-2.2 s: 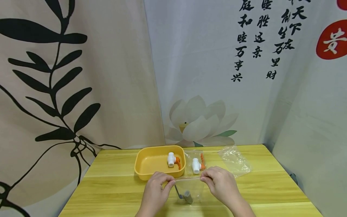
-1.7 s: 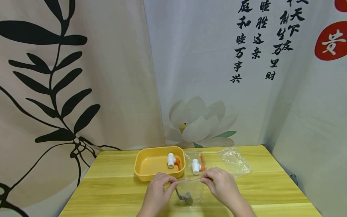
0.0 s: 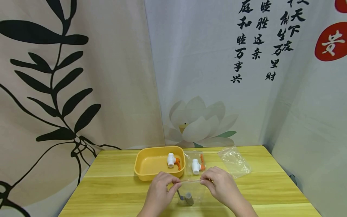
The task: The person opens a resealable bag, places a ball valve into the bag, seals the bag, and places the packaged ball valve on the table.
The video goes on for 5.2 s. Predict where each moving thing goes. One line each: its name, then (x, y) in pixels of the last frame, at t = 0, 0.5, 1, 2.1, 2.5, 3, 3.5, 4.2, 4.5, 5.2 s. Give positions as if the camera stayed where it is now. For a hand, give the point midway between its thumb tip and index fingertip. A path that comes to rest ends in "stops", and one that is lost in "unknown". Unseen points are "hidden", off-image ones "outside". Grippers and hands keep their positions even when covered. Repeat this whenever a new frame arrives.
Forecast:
left hand: (177, 183) (178, 184) (179, 184) (179, 184) (180, 185) (183, 186) (185, 188) (186, 189) (186, 189) (184, 188)
right hand: (197, 182) (197, 183) (195, 184) (193, 185) (192, 186) (192, 186) (190, 187) (188, 189) (187, 189) (196, 190)

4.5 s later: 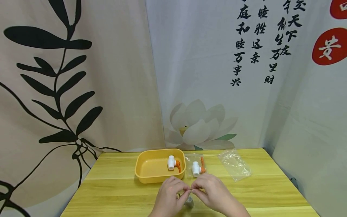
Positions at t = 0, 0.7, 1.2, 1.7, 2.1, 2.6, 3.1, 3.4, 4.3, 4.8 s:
clear resealable bag with grey metal ball valve: (190, 200) (190, 200) (190, 199) (189, 198) (191, 197) (196, 195) (213, 185) (223, 178) (223, 163) (225, 165)
left hand: (186, 191) (184, 190) (181, 188) (179, 186) (176, 185) (174, 186) (167, 195) (158, 202) (152, 208) (151, 210)
right hand: (187, 190) (196, 192) (198, 189) (194, 193) (196, 191) (200, 189) (212, 180) (222, 173) (222, 157) (227, 158)

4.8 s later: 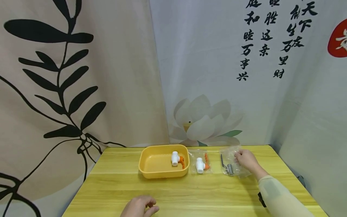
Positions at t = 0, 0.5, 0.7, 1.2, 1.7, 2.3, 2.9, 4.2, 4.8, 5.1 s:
clear resealable bag with grey metal ball valve: (230, 163) (224, 161) stops
clear resealable plastic bag: (240, 165) (240, 165) (240, 165) (239, 157) (240, 158) (249, 162) (259, 171) (216, 186) (202, 193) (198, 194)
left hand: (155, 206) (154, 206) (154, 207) (155, 207) (155, 207) (156, 208) (163, 207) (180, 198) (181, 188) (178, 188)
right hand: (232, 156) (225, 155) (222, 155) (228, 158) (241, 157) (251, 160) (263, 169) (212, 178) (196, 185) (195, 185)

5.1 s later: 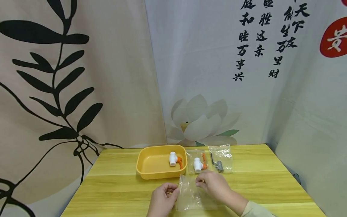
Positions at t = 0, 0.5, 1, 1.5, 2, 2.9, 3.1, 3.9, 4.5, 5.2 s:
clear resealable plastic bag: (195, 193) (192, 193) (184, 189) (183, 189) (185, 190) (186, 195) (188, 198) (189, 200) (189, 195) (194, 190)
left hand: (176, 188) (174, 188) (176, 186) (179, 189) (173, 189) (174, 195) (181, 200) (177, 216) (177, 204) (184, 194)
right hand: (193, 184) (188, 180) (176, 187) (178, 191) (190, 185) (190, 197) (189, 199) (195, 213) (193, 200) (200, 193)

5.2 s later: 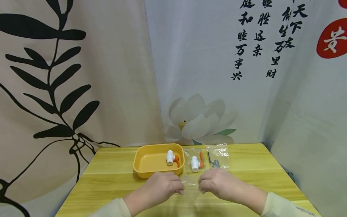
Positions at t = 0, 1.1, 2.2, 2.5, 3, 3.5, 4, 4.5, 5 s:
clear resealable plastic bag: (191, 189) (197, 189) (197, 191) stops
white ball valve with orange handle: (171, 157) (171, 157) (174, 157) (175, 157) (171, 158) (170, 158) (170, 157) (164, 159) (160, 155)
left hand: (181, 193) (170, 160) (173, 163) (169, 162) (159, 161) (157, 162) (158, 162) (155, 160) (149, 159)

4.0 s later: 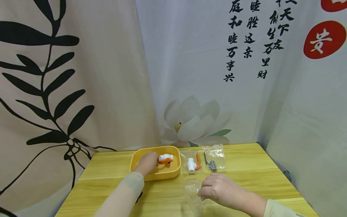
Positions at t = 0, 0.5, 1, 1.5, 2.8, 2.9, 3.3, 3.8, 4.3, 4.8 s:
clear resealable plastic bag: (194, 195) (193, 195) (193, 194) (192, 194) (188, 195) (188, 195) (187, 198) (185, 201) stops
white ball valve with orange handle: (166, 159) (160, 161) (155, 157) (155, 157) (175, 172) (176, 174) (179, 181) (180, 185) (181, 188) (181, 190)
left hand: (154, 164) (151, 163) (145, 162) (143, 162) (158, 177) (160, 178) (166, 181) (170, 183) (171, 186) (172, 187)
right hand: (196, 198) (195, 198) (195, 196) (194, 195) (189, 194) (189, 194) (186, 197) (183, 200) stops

